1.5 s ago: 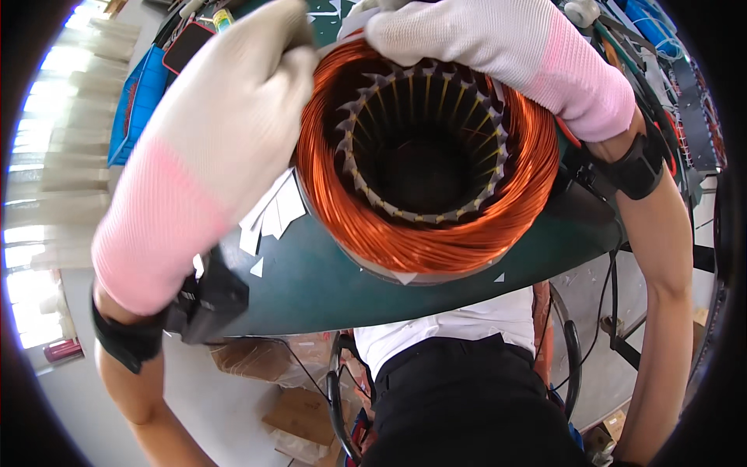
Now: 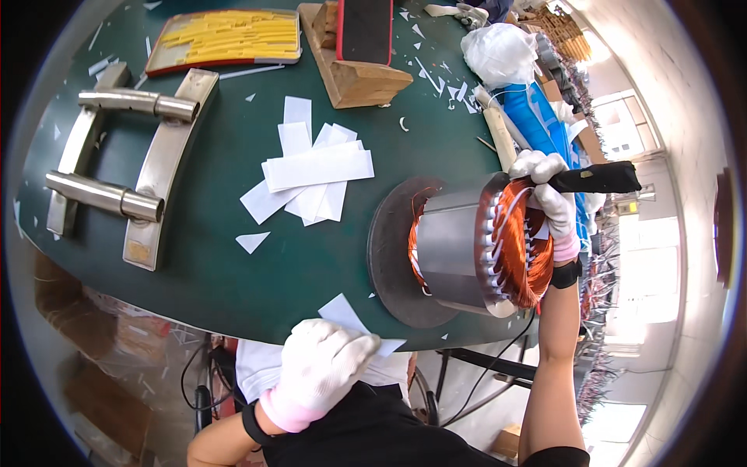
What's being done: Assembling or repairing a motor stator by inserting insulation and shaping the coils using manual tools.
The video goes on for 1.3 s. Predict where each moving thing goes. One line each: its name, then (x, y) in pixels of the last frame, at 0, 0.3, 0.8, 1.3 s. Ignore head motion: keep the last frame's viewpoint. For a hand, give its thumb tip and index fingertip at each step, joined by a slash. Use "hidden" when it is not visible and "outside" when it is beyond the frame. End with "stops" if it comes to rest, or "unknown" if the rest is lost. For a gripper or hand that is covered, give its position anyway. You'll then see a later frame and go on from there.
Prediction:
motor stator with copper coils: (481, 245) (484, 242) (486, 249) (496, 262)
black-handled metal tool: (574, 181) (580, 181) (584, 199) (647, 143)
left hand: (361, 354)/(373, 344) (448, 348)/(456, 336) (464, 312)/(468, 310) (452, 280)/(467, 273)
right hand: (535, 192)/(535, 179) (540, 194)/(540, 180) (548, 198)/(543, 191) (691, 113)/(665, 66)

